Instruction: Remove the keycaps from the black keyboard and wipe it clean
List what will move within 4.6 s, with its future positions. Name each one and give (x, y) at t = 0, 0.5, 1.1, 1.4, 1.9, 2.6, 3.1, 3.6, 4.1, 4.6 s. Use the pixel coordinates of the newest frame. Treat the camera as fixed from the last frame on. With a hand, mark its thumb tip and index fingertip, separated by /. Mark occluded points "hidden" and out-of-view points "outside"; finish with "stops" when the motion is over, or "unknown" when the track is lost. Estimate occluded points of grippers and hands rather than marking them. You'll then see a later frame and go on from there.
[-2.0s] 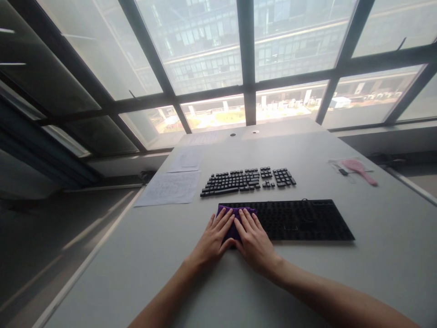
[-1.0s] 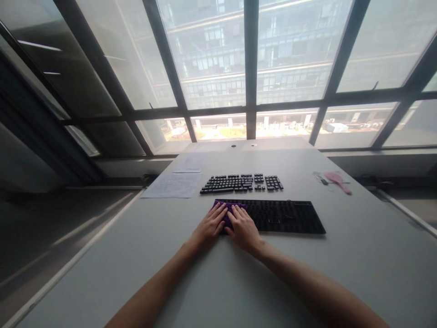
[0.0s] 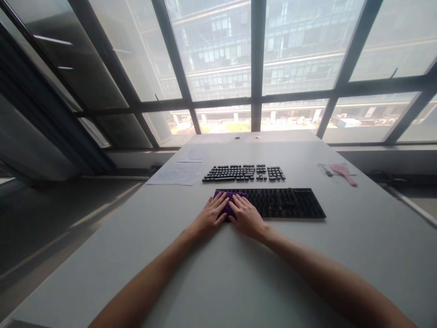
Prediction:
left hand: (226, 215)/(229, 198) (226, 215)/(230, 199) (227, 215)/(229, 198) (227, 214)/(230, 199) (228, 217)/(231, 199) (225, 208)/(230, 201) (223, 191)/(226, 190) (228, 206)/(232, 202) (222, 200)/(224, 202) (228, 207)/(230, 193)
right hand: (230, 217)/(228, 201) (230, 217)/(228, 201) (229, 216)/(228, 200) (229, 216)/(228, 202) (230, 218)/(230, 203) (233, 211)/(231, 203) (233, 205)/(235, 189) (237, 204)/(236, 196) (235, 203)/(236, 207) (233, 213)/(234, 196)

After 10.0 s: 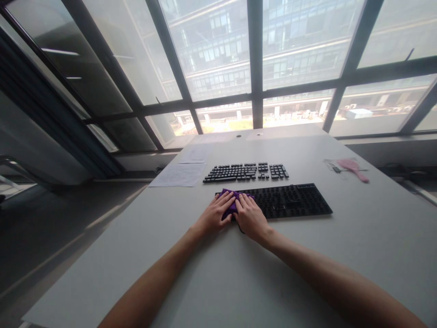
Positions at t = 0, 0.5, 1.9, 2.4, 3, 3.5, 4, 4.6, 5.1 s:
purple cloth: (235, 201) (234, 206) (233, 204) (232, 204) (231, 203) (229, 202) (229, 204) (229, 211) (229, 206)
right hand: (234, 213)/(235, 198) (237, 216)/(235, 201) (237, 218)/(234, 202) (236, 217)/(234, 202) (233, 217)/(230, 207) (231, 216)/(228, 201) (232, 212)/(228, 209) (231, 223)/(229, 205) (236, 211)/(230, 206)

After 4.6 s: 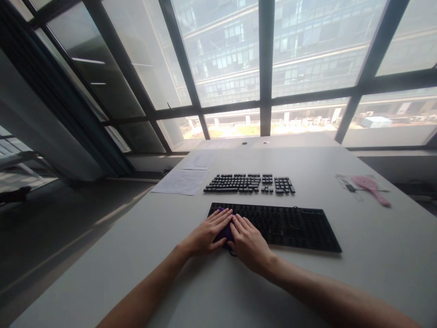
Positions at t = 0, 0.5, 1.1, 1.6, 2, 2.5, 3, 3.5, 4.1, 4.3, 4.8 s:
purple cloth: (227, 228) (227, 223) (230, 225) (227, 229) (227, 234) (240, 218) (239, 218) (239, 220) (236, 215) stops
left hand: (225, 238)/(235, 216) (227, 228)/(233, 215) (229, 232)/(237, 219) (222, 223)/(230, 215) (222, 221)/(228, 215) (232, 201)/(238, 194) (239, 217)/(242, 203) (240, 217)/(242, 202) (228, 220)/(231, 216) (227, 221)/(230, 218) (225, 225)/(227, 226)
right hand: (228, 242)/(228, 221) (234, 229)/(228, 222) (235, 232)/(232, 224) (230, 236)/(231, 233) (240, 229)/(242, 229) (247, 203)/(245, 199) (242, 219)/(239, 204) (241, 218)/(238, 206) (241, 218)/(239, 207) (239, 221)/(239, 215) (240, 222)/(241, 226)

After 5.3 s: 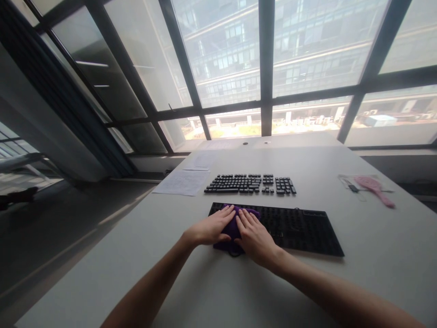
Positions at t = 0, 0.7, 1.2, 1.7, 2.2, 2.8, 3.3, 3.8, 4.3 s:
purple cloth: (234, 228) (234, 230) (234, 233) (238, 228) (236, 223) (237, 221) (236, 212) (242, 222) (244, 220)
left hand: (229, 240)/(239, 212) (233, 225)/(241, 213) (229, 215)/(232, 214) (229, 209)/(225, 213) (232, 201)/(230, 202) (231, 202)/(233, 197) (221, 191)/(222, 188) (228, 203)/(232, 200) (246, 230)/(248, 208)
right hand: (235, 239)/(234, 215) (235, 233)/(234, 223) (246, 219)/(242, 215) (251, 209)/(253, 210) (249, 209)/(250, 211) (254, 211)/(256, 211) (251, 199)/(254, 199) (257, 204)/(255, 201) (249, 230)/(248, 208)

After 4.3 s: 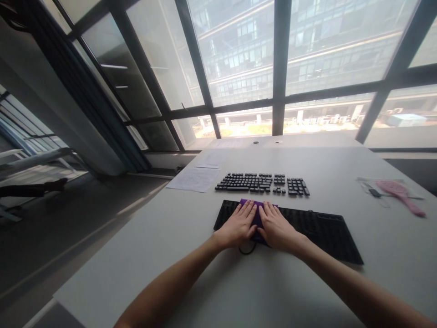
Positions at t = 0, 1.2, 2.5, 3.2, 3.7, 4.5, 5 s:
purple cloth: (255, 219) (258, 223) (271, 221) (274, 222) (273, 223) (269, 222) (268, 222)
left hand: (257, 228)/(260, 207) (249, 207)/(255, 205) (271, 244)/(279, 221) (269, 225)/(274, 224) (268, 229)/(259, 229) (267, 228)/(268, 205) (270, 245)/(270, 208)
right hand: (260, 229)/(259, 207) (270, 210)/(263, 206) (284, 231)/(280, 231) (282, 208)/(281, 207) (275, 217)/(275, 215) (270, 227)/(268, 205) (270, 235)/(269, 210)

